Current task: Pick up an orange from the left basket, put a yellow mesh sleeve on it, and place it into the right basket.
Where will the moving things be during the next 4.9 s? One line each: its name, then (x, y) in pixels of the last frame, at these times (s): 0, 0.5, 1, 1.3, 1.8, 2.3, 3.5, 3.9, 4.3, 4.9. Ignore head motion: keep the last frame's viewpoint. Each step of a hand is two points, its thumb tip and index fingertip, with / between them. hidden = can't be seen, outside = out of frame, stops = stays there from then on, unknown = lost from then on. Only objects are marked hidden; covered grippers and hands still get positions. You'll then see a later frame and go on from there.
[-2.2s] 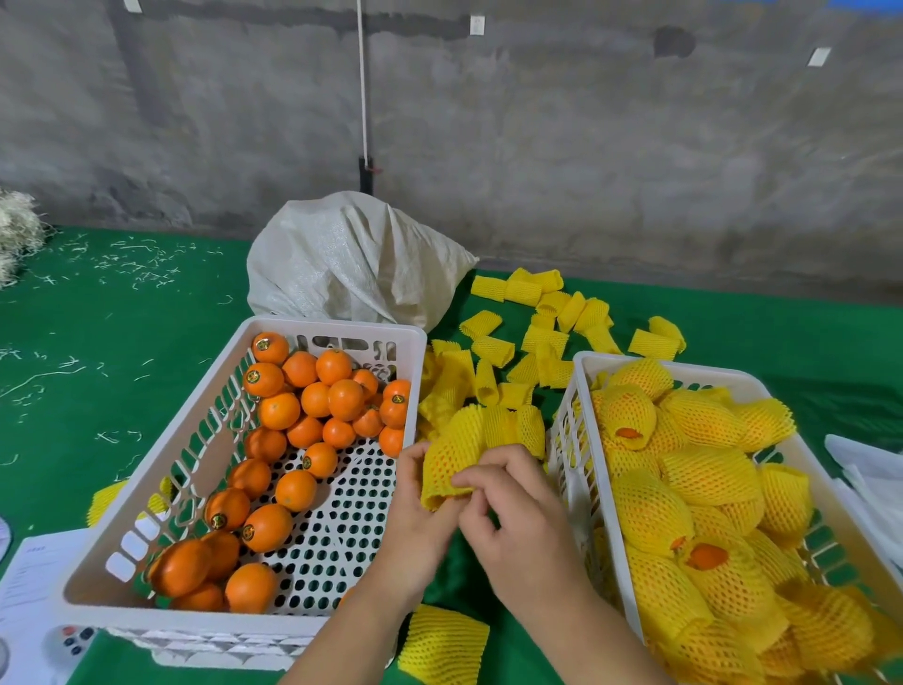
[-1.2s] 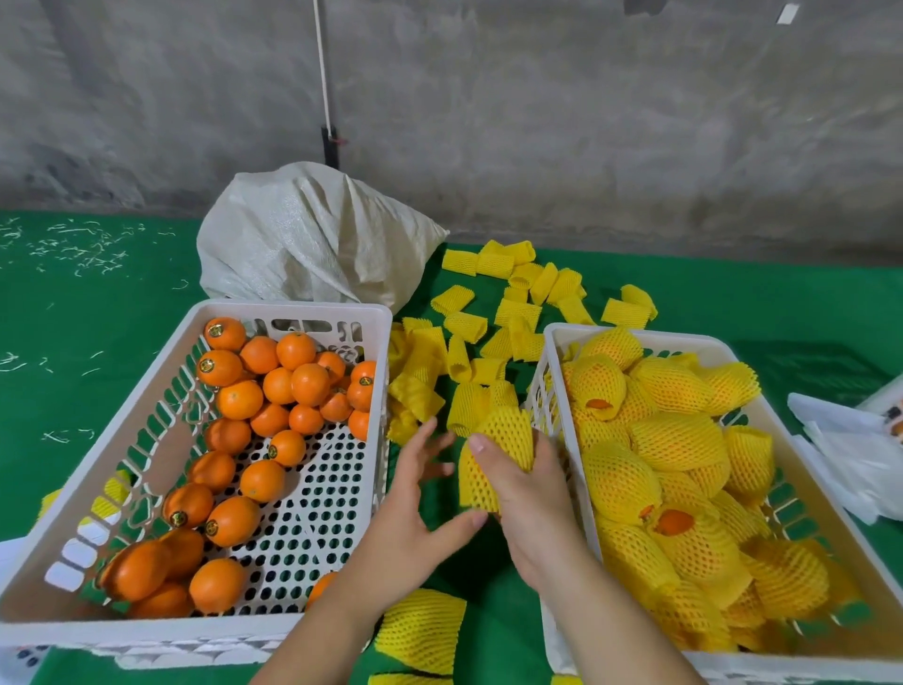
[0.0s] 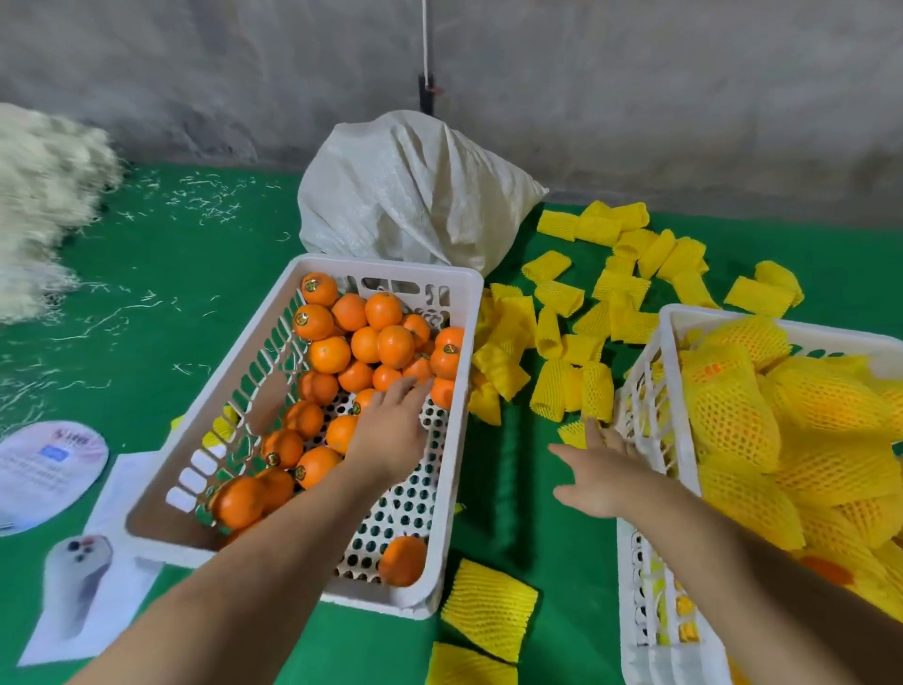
orange: (446, 360) (446, 360) (446, 360) (446, 358) (429, 351) (542, 419) (525, 450) (515, 440) (517, 446) (540, 413)
yellow mesh sleeve: (574, 434) (574, 434) (584, 431) (583, 427) (583, 427) (595, 424) (568, 448) (582, 442) (590, 446) (565, 399)

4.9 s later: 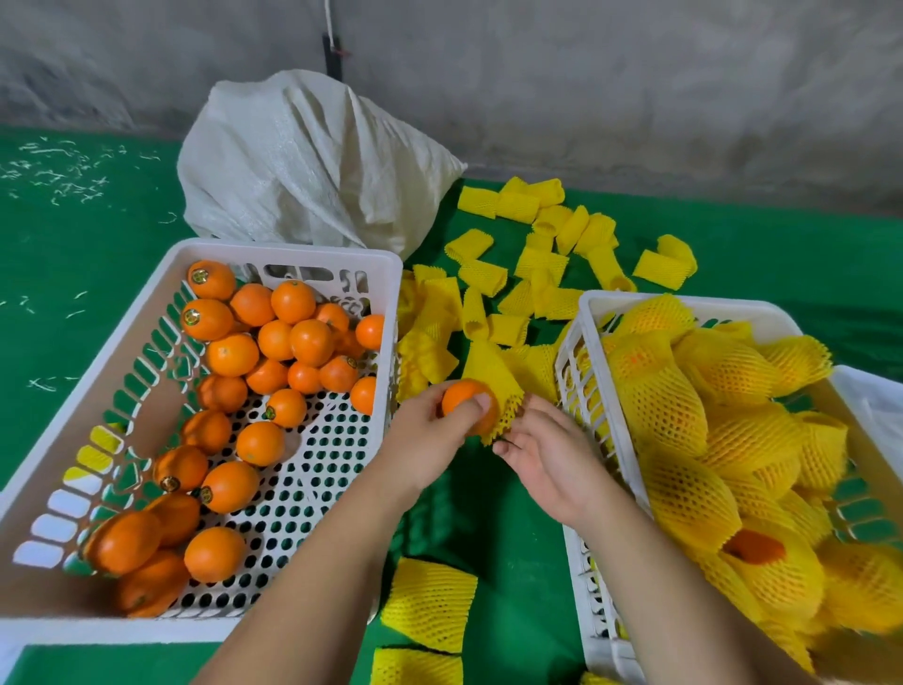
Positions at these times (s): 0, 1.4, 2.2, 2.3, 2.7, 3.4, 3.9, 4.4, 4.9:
orange: (468, 405) (463, 411) (454, 395) (443, 393) (517, 428) (788, 391) stops
yellow mesh sleeve: (494, 384) (479, 372) (457, 383) (444, 383) (517, 417) (804, 374) (803, 378) (801, 382) (799, 386)
orange: (230, 486) (230, 486) (230, 486) (230, 486) (230, 486) (230, 486) (218, 490) (308, 489) (405, 450)
yellow mesh sleeve: (429, 603) (429, 603) (429, 603) (429, 603) (429, 603) (429, 603) (414, 601) (421, 570) (456, 483)
left hand: (484, 394)/(479, 393) (470, 418)/(432, 373) (449, 416)/(448, 384) (450, 405)/(437, 372) (506, 469)/(498, 406) (320, 437)/(310, 394) (253, 510)/(288, 442) (316, 504)/(290, 468) (432, 468)/(415, 432)
right hand: (503, 413)/(489, 397) (499, 418)/(496, 403) (450, 458)/(465, 418) (489, 427)/(519, 386) (483, 438)/(533, 391) (711, 419)/(807, 387) (423, 622)/(410, 516) (435, 555)/(444, 527) (468, 488)/(459, 420)

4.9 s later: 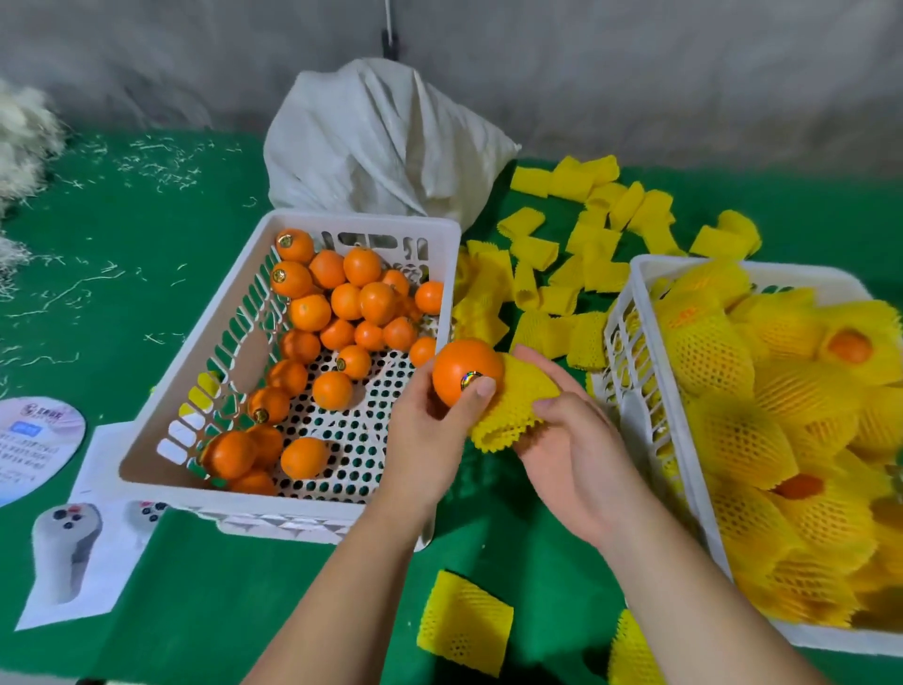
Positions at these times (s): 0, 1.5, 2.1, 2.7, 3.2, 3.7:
orange: (467, 373) (467, 465) (540, 563) (749, 587) outside outside
yellow mesh sleeve: (511, 403) (502, 421) (557, 497) (710, 523) outside outside
left hand: (492, 381)/(475, 360) (487, 410)/(459, 386) (546, 491)/(491, 417) (666, 522)/(659, 452) (807, 527)/(772, 416) (672, 494)/(669, 429)
right hand: (523, 399)/(515, 349) (513, 452)/(507, 442) (579, 537)/(570, 511) (676, 545)/(689, 508) outside (800, 464)/(810, 433)

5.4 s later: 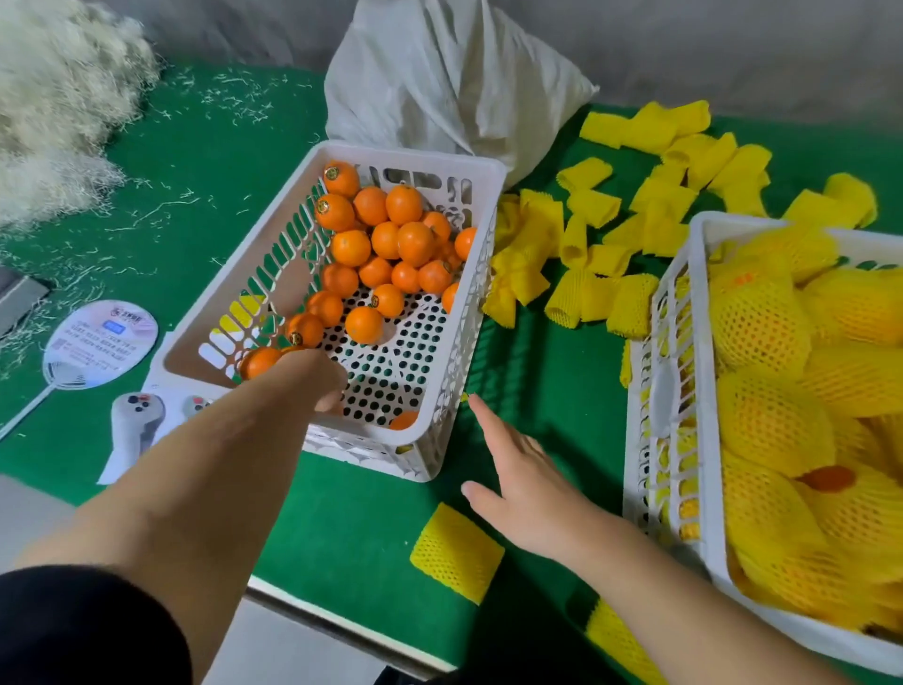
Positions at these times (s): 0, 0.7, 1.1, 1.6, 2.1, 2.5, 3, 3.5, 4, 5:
orange: (333, 404) (513, 451) (505, 464) (615, 434) (656, 446) (568, 396) (587, 409) (599, 373) (580, 367) outside
yellow mesh sleeve: (457, 552) (464, 565) (534, 490) (641, 375) (649, 362) (606, 349) (614, 369) (594, 354) (582, 362) outside
left hand: (336, 403)/(327, 394) (526, 450)/(512, 419) (515, 449)/(507, 430) (593, 399)/(596, 392) (682, 459)/(672, 418) (604, 390)/(554, 331) (619, 410)/(579, 380) (613, 404)/(605, 359) (594, 413)/(544, 352) (483, 367)/(493, 341)
right hand: (461, 480)/(471, 390) (511, 576)/(491, 558) (551, 493)/(562, 512) (648, 400)/(654, 392) (644, 393)/(650, 386) (618, 393)/(624, 392) (625, 397)/(618, 391) (635, 389)/(641, 333) (616, 415)/(630, 361) (862, 435)/outside

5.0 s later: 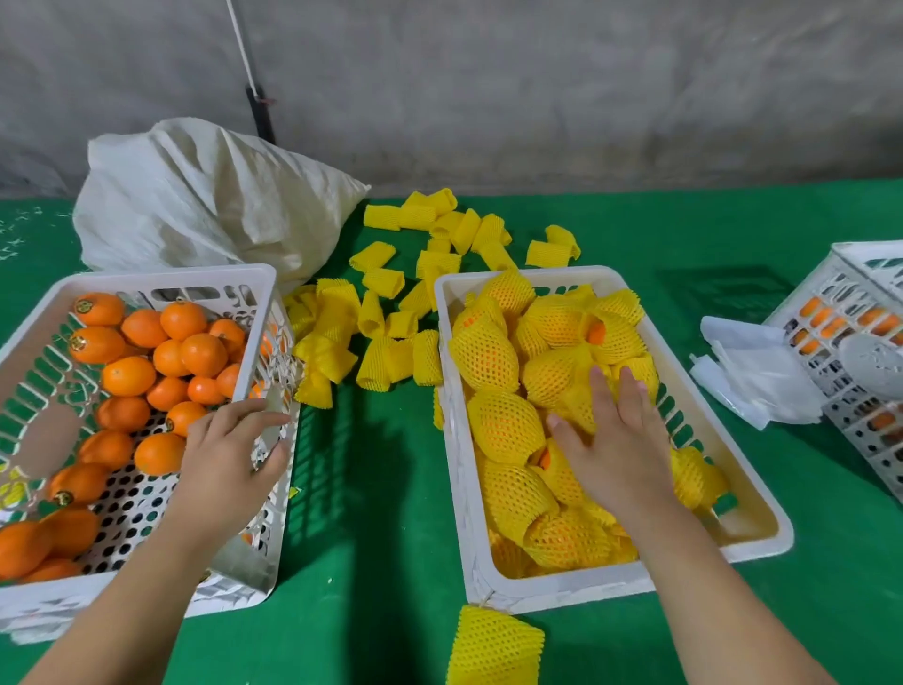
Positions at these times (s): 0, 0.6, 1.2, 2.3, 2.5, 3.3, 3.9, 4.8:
orange: (159, 453) (159, 453) hidden (242, 380) (226, 380) (388, 624) (300, 520) (251, 444)
yellow mesh sleeve: (495, 648) (495, 648) (495, 648) (495, 648) (495, 648) (461, 676) (368, 456) (318, 377)
left hand: (279, 457)/(283, 429) (227, 415)/(206, 381) (170, 467)/(196, 412) (257, 342)/(247, 345) (252, 407)/(235, 361) (419, 638)/(405, 608) (314, 537)/(325, 485) (270, 453)/(268, 381)
right hand: (556, 414)/(599, 364) (455, 459)/(471, 401) (448, 473)/(460, 421) (441, 478)/(452, 433) (441, 479)/(450, 435) (490, 659)/(469, 623) (375, 480)/(391, 438) (351, 400)/(338, 374)

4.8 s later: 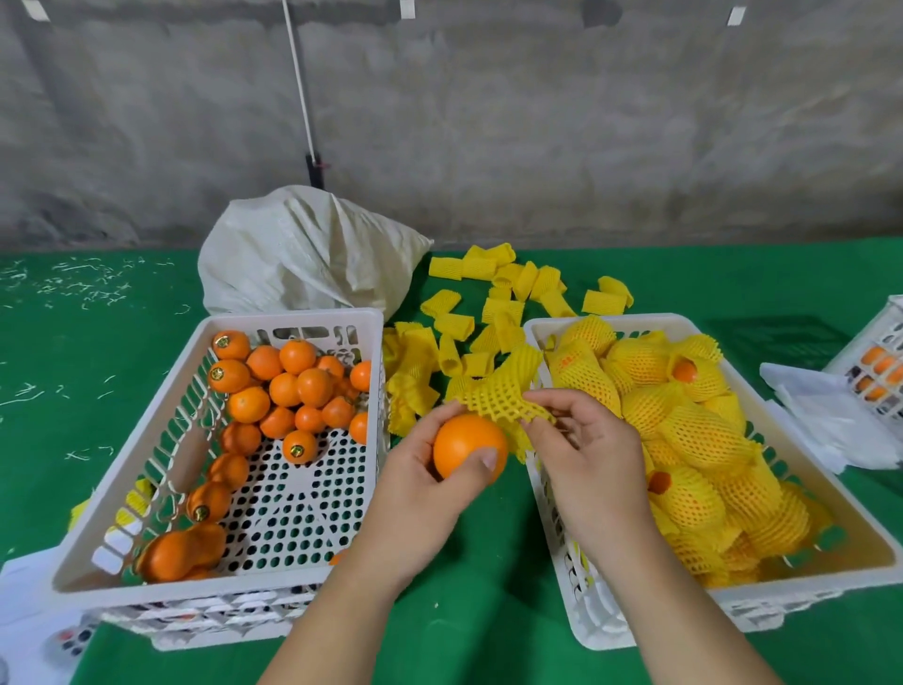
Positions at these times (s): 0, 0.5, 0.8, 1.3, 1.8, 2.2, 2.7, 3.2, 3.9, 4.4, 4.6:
orange: (470, 448) (447, 417) (450, 412) (441, 411) (513, 410) (650, 323) (649, 334) (628, 314) (627, 324) hidden hidden
yellow mesh sleeve: (505, 397) (475, 392) (460, 403) (443, 405) (513, 406) (648, 320) (640, 337) (625, 317) (628, 322) hidden hidden
bunch of yellow mesh sleeves: (482, 396) (482, 396) (482, 396) (482, 396) (482, 396) (482, 396) (482, 396) (482, 396) (464, 394) (451, 416) (450, 417)
left hand: (494, 454)/(470, 399) (463, 434)/(451, 398) (456, 440)/(437, 417) (462, 429)/(440, 390) (519, 474)/(470, 384) (407, 421)/(394, 394) (420, 440)/(415, 425) (412, 467)/(407, 436) (438, 401)/(429, 348) (442, 369)/(422, 339) (426, 365)/(413, 360)
right hand: (523, 419)/(523, 395) (475, 444)/(476, 421) (468, 450)/(454, 429) (490, 448)/(473, 408) (469, 438)/(525, 374) (635, 338)/(668, 297) (604, 345)/(639, 312) (595, 337)/(605, 313) (460, 383)/(479, 345) (460, 400)/(455, 368) (468, 398)/(457, 377)

